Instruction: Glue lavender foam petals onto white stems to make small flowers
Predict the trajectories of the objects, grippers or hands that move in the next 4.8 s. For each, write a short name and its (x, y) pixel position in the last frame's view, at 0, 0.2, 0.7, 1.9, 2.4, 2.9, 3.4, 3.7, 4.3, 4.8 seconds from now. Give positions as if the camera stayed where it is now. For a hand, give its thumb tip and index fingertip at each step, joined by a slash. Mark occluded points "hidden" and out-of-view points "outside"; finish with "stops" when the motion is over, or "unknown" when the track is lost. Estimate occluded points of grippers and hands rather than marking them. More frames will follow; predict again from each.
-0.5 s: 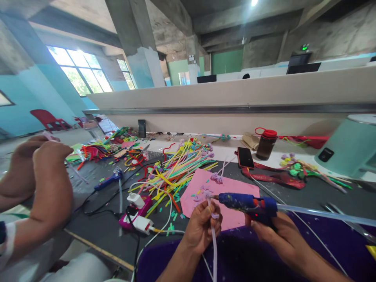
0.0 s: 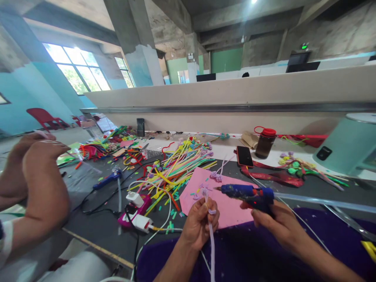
blue hot glue gun: (250, 194) (240, 188) (235, 197) stops
lavender pipe-cleaner flower with stem: (211, 232) (212, 234) (222, 242) (225, 243) (225, 246) (224, 253) stops
left hand: (208, 204)/(208, 212) (208, 204)/(207, 210) (225, 206)/(225, 214) (233, 216)/(235, 223) (236, 219)/(239, 228) stops
right hand: (252, 210)/(248, 212) (247, 200)/(247, 204) (245, 209)/(242, 203) (247, 200)/(247, 201) (247, 205)/(247, 208) (245, 209)/(247, 213) (243, 210)/(246, 213) (244, 208)/(246, 212) (243, 210)/(246, 214) (243, 211)/(246, 215)

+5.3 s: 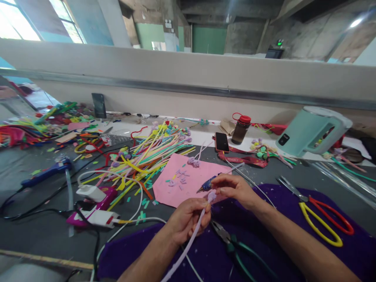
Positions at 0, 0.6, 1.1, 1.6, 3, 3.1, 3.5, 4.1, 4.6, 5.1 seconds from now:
lavender pipe-cleaner flower with stem: (195, 232) (187, 231) (188, 235) (189, 235) (202, 231) (202, 231) (202, 231) (203, 231) (203, 231) (200, 232)
right hand: (220, 192)/(213, 185) (217, 211)/(208, 196) (218, 216)/(210, 207) (218, 208)/(209, 195) (213, 197)/(216, 201) stops

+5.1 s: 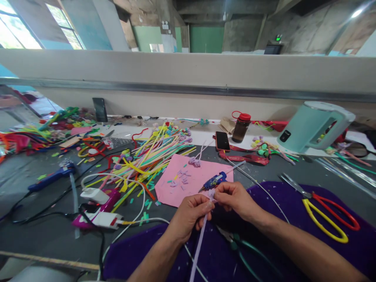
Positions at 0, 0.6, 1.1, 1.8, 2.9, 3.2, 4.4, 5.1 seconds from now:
lavender pipe-cleaner flower with stem: (202, 231) (200, 227) (199, 225) (203, 226) (211, 234) (185, 231) (198, 224) (203, 224)
left hand: (214, 202)/(211, 210) (209, 198)/(208, 205) (206, 197)/(209, 204) (211, 202)/(213, 211) (209, 205)/(211, 211) (183, 187)/(188, 191) (196, 190)/(198, 192) (201, 191)/(201, 199)
right hand: (214, 195)/(218, 201) (219, 187)/(216, 201) (215, 200)/(217, 205) (220, 194)/(209, 189) (209, 224)/(214, 235) (202, 187)/(201, 192) (204, 190)/(204, 187) (203, 193)/(204, 195)

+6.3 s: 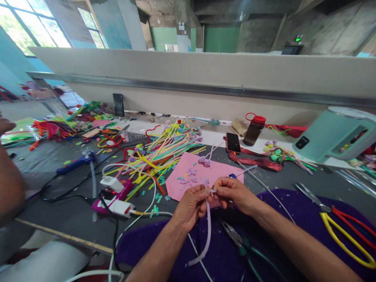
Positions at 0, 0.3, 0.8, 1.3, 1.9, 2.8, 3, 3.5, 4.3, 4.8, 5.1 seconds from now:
blue hot glue gun: (232, 177) (232, 177) (232, 177) (232, 177) (232, 177) (232, 177) (226, 183) (226, 184) (241, 172) (238, 183) (235, 185)
lavender pipe-cleaner flower with stem: (209, 223) (211, 224) (210, 221) (205, 223) (209, 223) (198, 226) (199, 227) (198, 227) (201, 221) (204, 219) (205, 219)
left hand: (211, 191)/(210, 197) (210, 189)/(210, 197) (210, 191)/(210, 187) (209, 190)/(212, 194) (211, 189)/(212, 197) (206, 186)/(205, 197) (203, 184)/(203, 195) stops
right hand: (217, 191)/(216, 194) (215, 191)/(216, 193) (219, 189)/(221, 191) (216, 192)/(217, 196) (215, 192)/(216, 195) (229, 179)/(227, 187) (239, 182)/(239, 188) (239, 192)/(241, 191) (243, 196)/(233, 190) (241, 207)/(235, 201) (239, 208)/(244, 220)

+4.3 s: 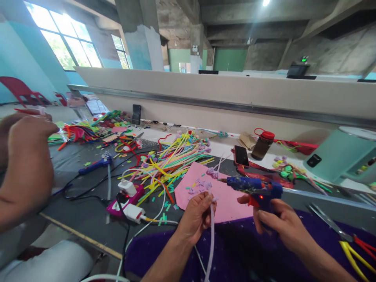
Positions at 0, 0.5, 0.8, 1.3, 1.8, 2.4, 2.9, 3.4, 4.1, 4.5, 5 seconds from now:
blue hot glue gun: (253, 186) (250, 196) (247, 198) (246, 198) (244, 198) (244, 198) (242, 182) (231, 194) stops
lavender pipe-cleaner flower with stem: (213, 232) (216, 231) (217, 230) (216, 229) (217, 229) (216, 228) (210, 227) (211, 231) (226, 241) (219, 242) (214, 245)
left hand: (213, 195)/(212, 206) (213, 195)/(214, 205) (213, 195)/(214, 207) (214, 196)/(215, 207) (214, 196)/(214, 206) (215, 196)/(214, 207) (207, 190)/(206, 201) (210, 193)/(209, 203) (232, 209)/(231, 224) (232, 212)/(232, 222) (238, 227)/(237, 234)
right hand: (256, 210)/(244, 203) (254, 222)/(246, 215) (251, 222)/(257, 236) (251, 223)/(247, 220) (250, 222)/(247, 218) (250, 219)/(247, 219) (248, 199)/(244, 205) (239, 204)/(237, 206) (238, 218)/(236, 218) (248, 210)/(245, 215) (248, 209)/(250, 215)

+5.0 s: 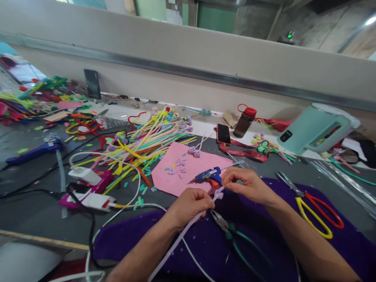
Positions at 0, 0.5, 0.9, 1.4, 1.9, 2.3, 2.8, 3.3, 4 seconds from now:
lavender pipe-cleaner flower with stem: (190, 224) (188, 228) (188, 228) (188, 228) (189, 220) (193, 221) (194, 225) (194, 225) (204, 219)
right hand: (226, 186)/(227, 191) (224, 195)/(223, 198) (223, 194)/(222, 197) (222, 194)/(221, 198) (231, 182)/(222, 182) (227, 208)/(213, 193) (224, 214)/(215, 207) (224, 213)/(217, 207) (224, 185)/(226, 186)

